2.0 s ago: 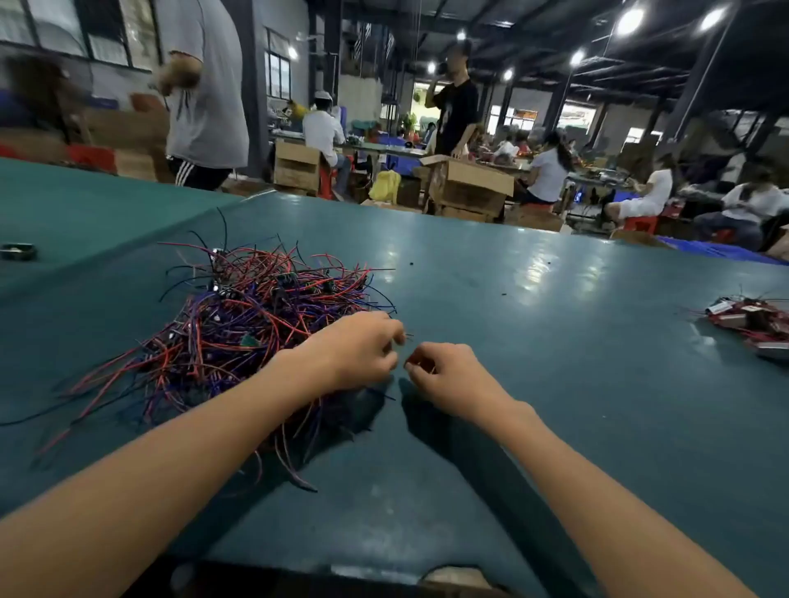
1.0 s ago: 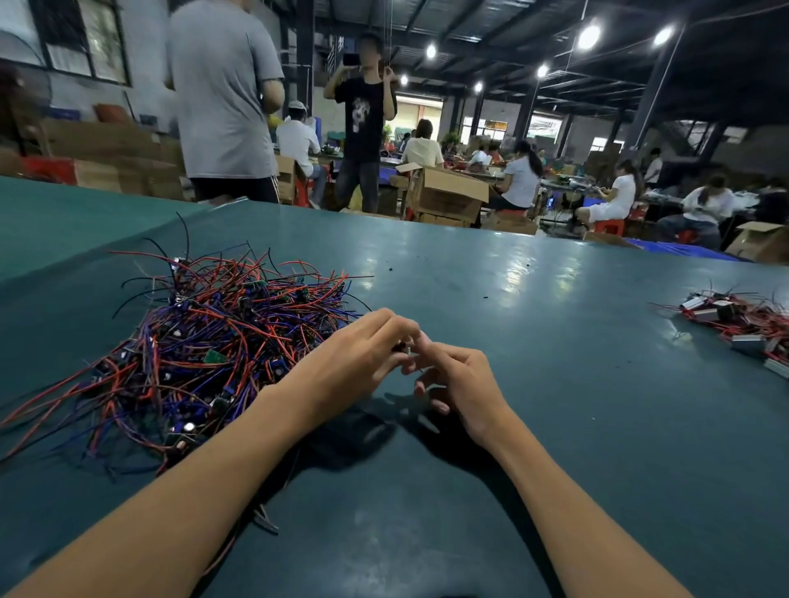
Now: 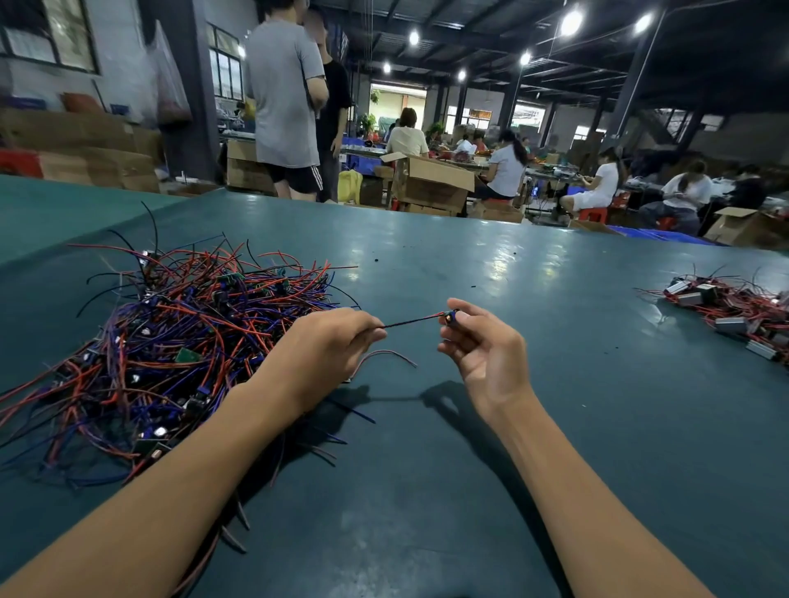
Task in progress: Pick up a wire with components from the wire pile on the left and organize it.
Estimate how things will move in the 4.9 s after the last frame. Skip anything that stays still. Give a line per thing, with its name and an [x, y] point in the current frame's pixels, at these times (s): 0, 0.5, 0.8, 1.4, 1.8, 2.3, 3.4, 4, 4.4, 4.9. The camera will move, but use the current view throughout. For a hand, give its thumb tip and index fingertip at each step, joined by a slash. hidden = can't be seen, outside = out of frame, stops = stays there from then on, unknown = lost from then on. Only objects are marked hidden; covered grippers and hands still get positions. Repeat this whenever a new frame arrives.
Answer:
small component with red and black leads: [449, 318] [466, 317] [476, 325] [485, 324] [491, 321] stops
small circuit board with thin red and black wires: [370, 355] [370, 355] [370, 355] [380, 356] [396, 323] [416, 348] [472, 305] [474, 325] stops
left hand: [379, 328]/[377, 323] [359, 318]/[360, 310] [367, 336]/[363, 320] [365, 357]/[354, 362] [385, 327]/[380, 322] [393, 323]/[400, 307] [386, 340]/[386, 336] [363, 322]/[360, 314] [272, 321]/[256, 279] [284, 309]/[273, 309]
right hand: [455, 321]/[446, 307] [469, 327]/[468, 316] [482, 326]/[486, 321] [491, 321]/[491, 329] [466, 317]/[462, 324] [418, 336]/[408, 330] [488, 304]/[483, 306] [499, 344]/[491, 337] [486, 342]/[475, 336] [487, 342]/[473, 339]

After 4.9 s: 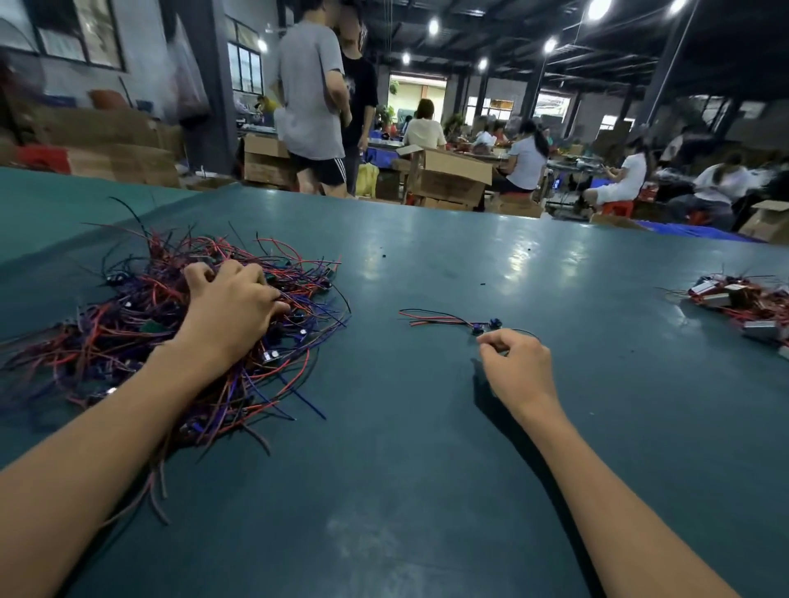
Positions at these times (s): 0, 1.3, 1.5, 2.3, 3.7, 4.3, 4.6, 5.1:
green circuit board with red, black and blue wires: hidden [413, 331] [418, 329] [398, 359] [396, 378] [396, 410] [407, 367] [401, 334]
left hand: [282, 307]/[270, 307] [401, 347]/[401, 328] [390, 321]/[390, 336] [410, 349]/[416, 345] [383, 320]/[376, 336] [357, 302]/[355, 318] [325, 283]/[354, 310] [415, 341]/[418, 365]
right hand: [490, 345]/[475, 341] [421, 329]/[407, 335] [422, 333]/[414, 328] [389, 370]/[384, 384] [377, 358]/[388, 371] [379, 403]/[402, 408] [386, 349]/[394, 376] [406, 316]/[384, 336]

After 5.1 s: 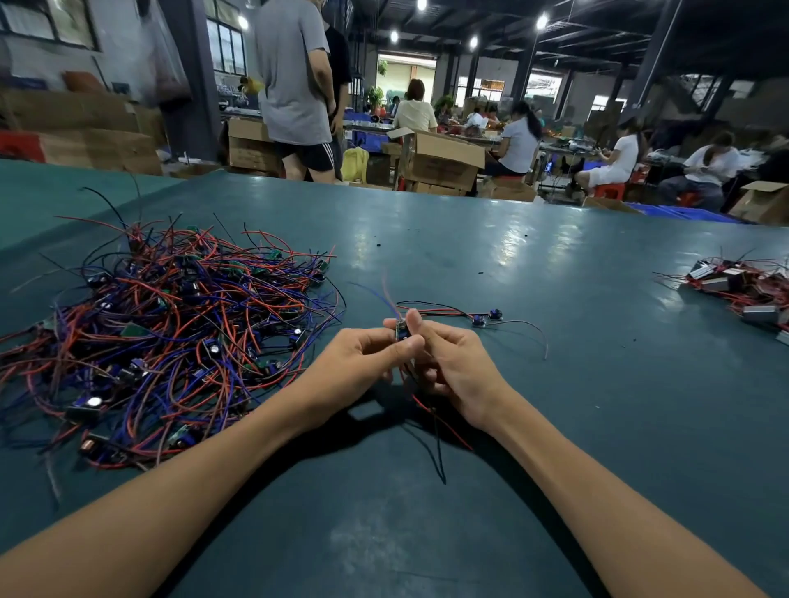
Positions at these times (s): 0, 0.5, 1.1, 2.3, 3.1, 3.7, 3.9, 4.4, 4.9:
green circuit board with red, black and blue wires: [403, 330] [377, 311] [387, 322] [389, 319] [407, 346] [428, 317] [435, 320] [481, 356] [481, 397]
left hand: [418, 337]/[422, 363] [389, 309]/[408, 313] [388, 307]/[413, 323] [393, 332]/[418, 322] [404, 360]/[425, 324] [382, 332]/[391, 310] [380, 325]/[396, 313] [420, 373]/[413, 383] [405, 386]/[395, 393]
right hand: [408, 311]/[384, 332] [372, 339]/[358, 357] [381, 330]/[369, 350] [437, 307]/[419, 338] [417, 318]/[413, 353] [450, 325]/[434, 315] [463, 329]/[444, 322] [530, 303]/[524, 322] [587, 382]/[586, 387]

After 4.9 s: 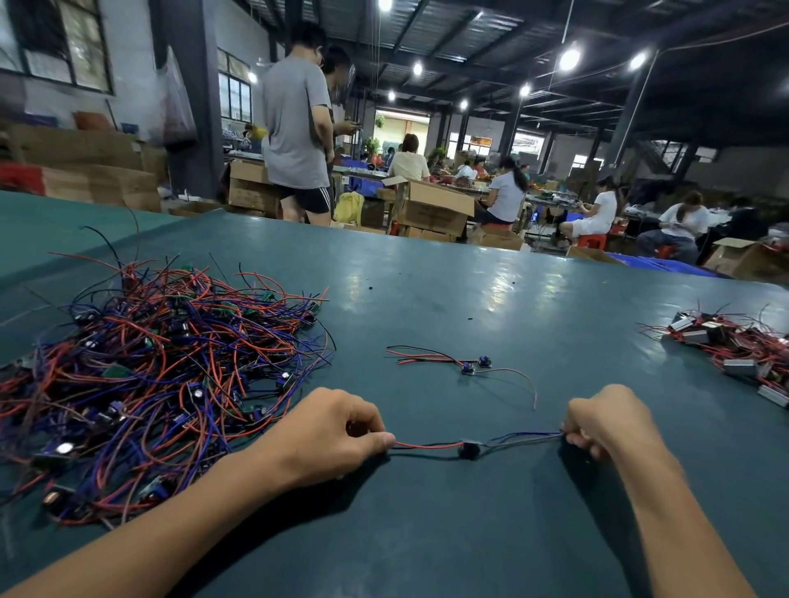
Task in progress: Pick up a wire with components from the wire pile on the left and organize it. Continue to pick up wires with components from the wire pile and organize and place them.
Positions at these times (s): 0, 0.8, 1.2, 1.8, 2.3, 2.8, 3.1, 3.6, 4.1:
small green circuit board with red and black wires: hidden [195, 283] [193, 280] [270, 255] [329, 393] [394, 349] [391, 350] [416, 349] [462, 365]
left hand: [392, 436]/[381, 444] [253, 347]/[252, 327] [226, 321]/[236, 316] [271, 218]/[265, 207] [354, 288]/[361, 281] [386, 367]/[397, 370] [381, 365]/[397, 377] [382, 370]/[385, 353] [346, 358]/[349, 343]
right hand: [576, 435]/[575, 440] [271, 435]/[285, 427] [283, 430]/[291, 429] [286, 424]/[287, 399] [336, 388]/[327, 388] [412, 338]/[393, 335] [395, 361]/[382, 342] [422, 340]/[417, 332] [478, 369]/[477, 363]

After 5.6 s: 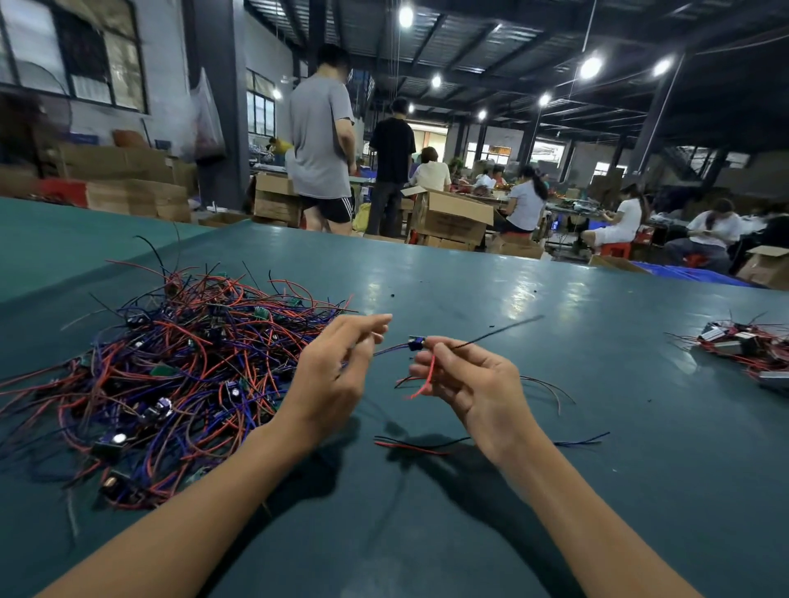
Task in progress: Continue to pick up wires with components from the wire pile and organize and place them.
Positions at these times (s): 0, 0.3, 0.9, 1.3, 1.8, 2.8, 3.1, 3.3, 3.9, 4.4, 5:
circuit board with long red, black and blue wires: [417, 343] [420, 336] [412, 349] [410, 348] [425, 365] [419, 395] [419, 408] [412, 419] [414, 410] [389, 352] [386, 352]
left hand: [367, 337]/[386, 319] [412, 364]/[409, 324] [412, 360]/[414, 339] [415, 359]/[409, 342] [429, 364]/[428, 380] [438, 381]/[433, 410] [438, 394]/[433, 421] [434, 407]/[423, 434] [430, 402]/[422, 432] [394, 336]/[407, 356] [389, 332]/[404, 356]
right hand: [435, 354]/[424, 348] [437, 362]/[427, 340] [420, 366]/[420, 331] [435, 345]/[421, 344] [432, 352]/[433, 362] [465, 343]/[461, 359] [478, 340]/[476, 356] [474, 338]/[473, 355] [485, 334]/[479, 349] [389, 362]/[364, 388] [387, 377]/[379, 404]

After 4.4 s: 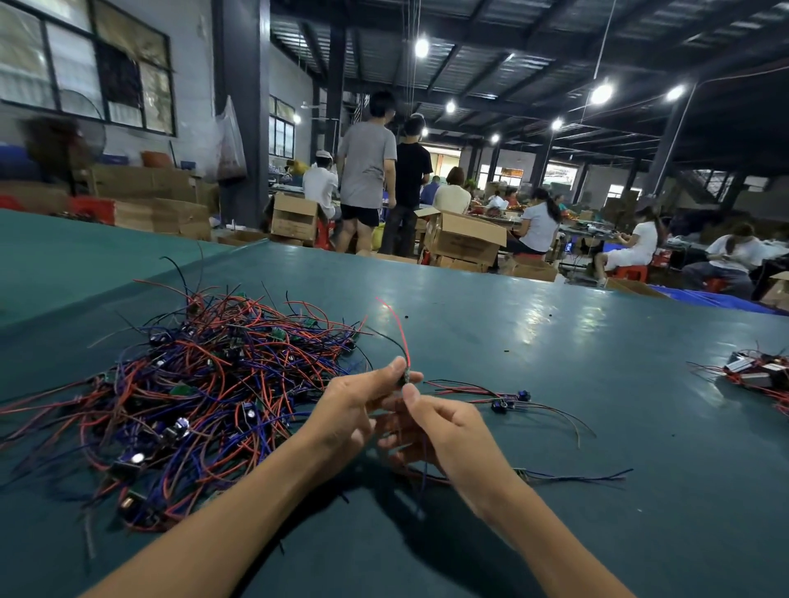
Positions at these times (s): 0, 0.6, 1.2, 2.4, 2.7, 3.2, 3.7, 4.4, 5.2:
circuit board with long red, black and blue wires: [404, 379] [402, 378] [391, 385] [447, 391] [480, 385] [525, 442] [465, 454] stops
dark component with colored wires: hidden hidden hidden hidden hidden hidden hidden [327, 365] [367, 345]
left hand: [410, 363]/[423, 382] [405, 358]/[419, 382] [392, 355]/[410, 373] [442, 399]/[451, 408] [437, 405]/[442, 410] [452, 460]/[448, 466] [438, 445]/[433, 440] [325, 378]/[304, 366] [369, 353]/[360, 344]
right hand: [405, 388]/[378, 414] [402, 404]/[394, 432] [412, 397]/[458, 468] [477, 358]/[462, 370] [539, 357]/[521, 359] [600, 401]/[615, 435] [598, 387]/[627, 441] [460, 403]/[487, 439] [464, 394]/[488, 433]

